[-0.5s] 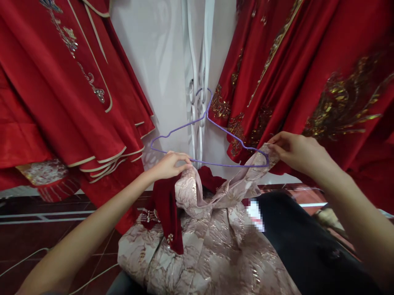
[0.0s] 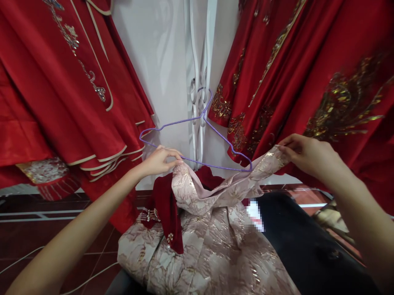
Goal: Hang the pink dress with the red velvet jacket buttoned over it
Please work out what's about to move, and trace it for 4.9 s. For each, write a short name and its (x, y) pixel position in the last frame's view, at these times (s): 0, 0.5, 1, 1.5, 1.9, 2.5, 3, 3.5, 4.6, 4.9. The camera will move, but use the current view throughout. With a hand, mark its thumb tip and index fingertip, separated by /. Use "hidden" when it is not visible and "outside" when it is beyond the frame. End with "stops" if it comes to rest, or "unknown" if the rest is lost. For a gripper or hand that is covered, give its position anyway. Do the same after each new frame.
pink brocade dress: (211, 228) (214, 226) (210, 216) (209, 217) (210, 218) (214, 218) (211, 217) (208, 215) stops
red velvet jacket: (166, 210) (166, 210) (166, 210) (166, 210) (166, 210) (174, 228) (154, 188) (186, 141) stops
purple wire hanger: (201, 134) (212, 134) (214, 132) (214, 132) (213, 132) (213, 132) (212, 132) (213, 132) (210, 132) (210, 132)
left hand: (182, 162)/(182, 163) (205, 165)/(205, 171) (157, 143)/(158, 142) (157, 153)/(158, 152) (161, 145)/(162, 145) (190, 188)/(176, 190) (154, 159)/(151, 163) (186, 117)/(183, 121) stops

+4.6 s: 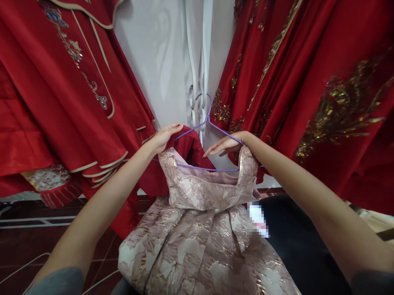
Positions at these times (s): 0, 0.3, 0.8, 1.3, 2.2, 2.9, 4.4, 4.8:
red velvet jacket: (188, 147) (187, 148) (197, 152) (204, 150) (217, 151) (206, 151) (208, 173) (208, 173)
left hand: (185, 126)/(184, 130) (184, 126)/(183, 130) (186, 129)/(185, 130) (187, 128)/(186, 130) (164, 124)/(164, 124) (180, 146)/(175, 150) (201, 166)/(202, 164) (206, 165)/(203, 166)
right hand: (211, 156)/(205, 160) (208, 155)/(203, 161) (211, 151)/(210, 146) (222, 137)/(217, 134) unknown

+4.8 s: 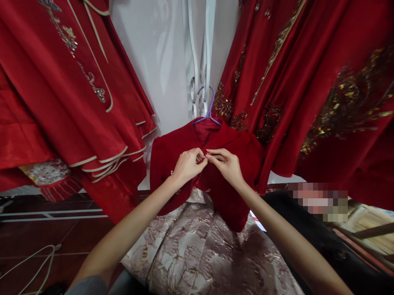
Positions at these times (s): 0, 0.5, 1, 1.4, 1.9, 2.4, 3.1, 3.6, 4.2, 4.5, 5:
left hand: (207, 159)/(205, 161) (206, 162)/(205, 163) (200, 154)/(204, 159) (198, 162)/(207, 165) (178, 174)/(174, 171) (181, 173)/(181, 171) (181, 174)/(181, 170) (178, 180)/(179, 176) (184, 195)/(184, 193) stops
right hand: (210, 157)/(208, 152) (209, 161)/(207, 153) (198, 186)/(214, 156) (224, 180)/(227, 166) (194, 194)/(196, 180) (186, 173)/(187, 165) (187, 171)/(186, 168) (194, 175)/(189, 174) (203, 197)/(202, 196) (203, 198)/(205, 196) (192, 195)/(193, 194)

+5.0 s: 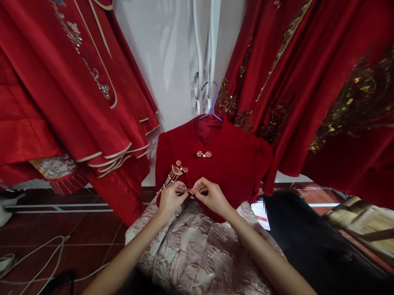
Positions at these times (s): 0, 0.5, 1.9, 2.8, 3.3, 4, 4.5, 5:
red velvet jacket: (211, 166) (211, 167) (210, 167) (210, 167) (210, 166) (213, 165) (214, 167) (219, 157)
left hand: (186, 192)/(186, 189) (187, 190)/(186, 187) (190, 191)/(186, 192) (182, 171)/(184, 170) (185, 168)/(185, 169) (208, 156)/(207, 153) (208, 156)/(209, 157) (195, 153)/(193, 137)
right hand: (195, 192)/(196, 191) (193, 187)/(191, 187) (195, 195)/(193, 190) (204, 205)/(204, 199) (199, 208)/(199, 201) (231, 219)/(229, 210) (228, 200)/(230, 196) (203, 162)/(212, 149)

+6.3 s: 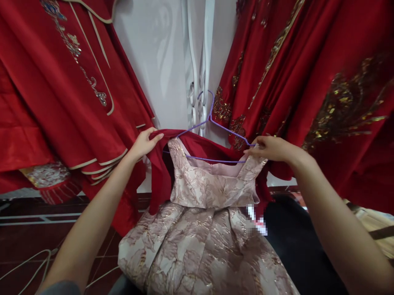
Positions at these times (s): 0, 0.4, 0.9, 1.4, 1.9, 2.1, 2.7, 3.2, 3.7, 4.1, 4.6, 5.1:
pink brocade dress: (211, 221) (211, 221) (212, 223) (214, 223) (210, 222) (210, 228) (213, 235) (212, 236) (212, 235) (212, 234) (214, 232) (210, 222)
red velvet jacket: (194, 146) (159, 181) (165, 204) (168, 217) stops
purple wire hanger: (210, 135) (210, 135) (210, 136) (211, 134) (208, 136) (208, 136) (208, 136) (202, 141) (203, 140) (208, 138) (207, 137) (212, 135)
left hand: (163, 134)/(161, 135) (158, 159)/(156, 157) (182, 184)/(186, 185) (173, 145)/(176, 140) (157, 156)/(152, 157) (158, 172)/(154, 170) (214, 180)/(212, 181) (202, 175)/(202, 177) (202, 176)/(201, 179) (212, 181)/(210, 183) (206, 158)/(207, 161) (154, 156)/(156, 156)
right hand: (245, 152)/(252, 150) (251, 149)/(252, 147) (253, 151)/(255, 142) (260, 146)/(255, 142) (274, 157)/(272, 157) (274, 171)/(271, 172) (272, 163)/(271, 160) (283, 160)/(282, 157) (281, 155)/(278, 152) (269, 148)/(267, 145) (244, 144)/(243, 144) (249, 139)/(250, 141)

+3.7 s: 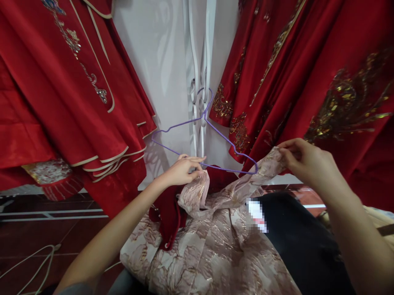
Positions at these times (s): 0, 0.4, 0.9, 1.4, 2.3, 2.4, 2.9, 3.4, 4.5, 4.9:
pink brocade dress: (212, 231) (213, 230) (214, 228) (210, 219) stops
red velvet jacket: (169, 211) (169, 211) (169, 211) (169, 211) (169, 211) (169, 211) (169, 211) (169, 211) (159, 181) (161, 160)
purple wire hanger: (204, 138) (209, 135) (208, 134) (213, 133) (213, 132) (214, 132) (213, 132) (213, 132) stops
left hand: (202, 173)/(201, 176) (213, 178)/(211, 181) (207, 156)/(208, 159) (155, 153)/(157, 154) (158, 147)/(161, 148) (158, 152)/(161, 153) (157, 154)/(158, 154) (159, 145)/(161, 146) (154, 149)/(152, 153) (171, 123)/(170, 127)
right hand: (283, 152)/(280, 149) (270, 145)/(268, 142) (245, 142)/(243, 141) (250, 136)/(251, 138) (250, 136)/(251, 138) (249, 136)/(251, 139) (249, 136)/(251, 138) (249, 136)/(251, 138) (250, 139)/(250, 126) (235, 136)/(233, 134)

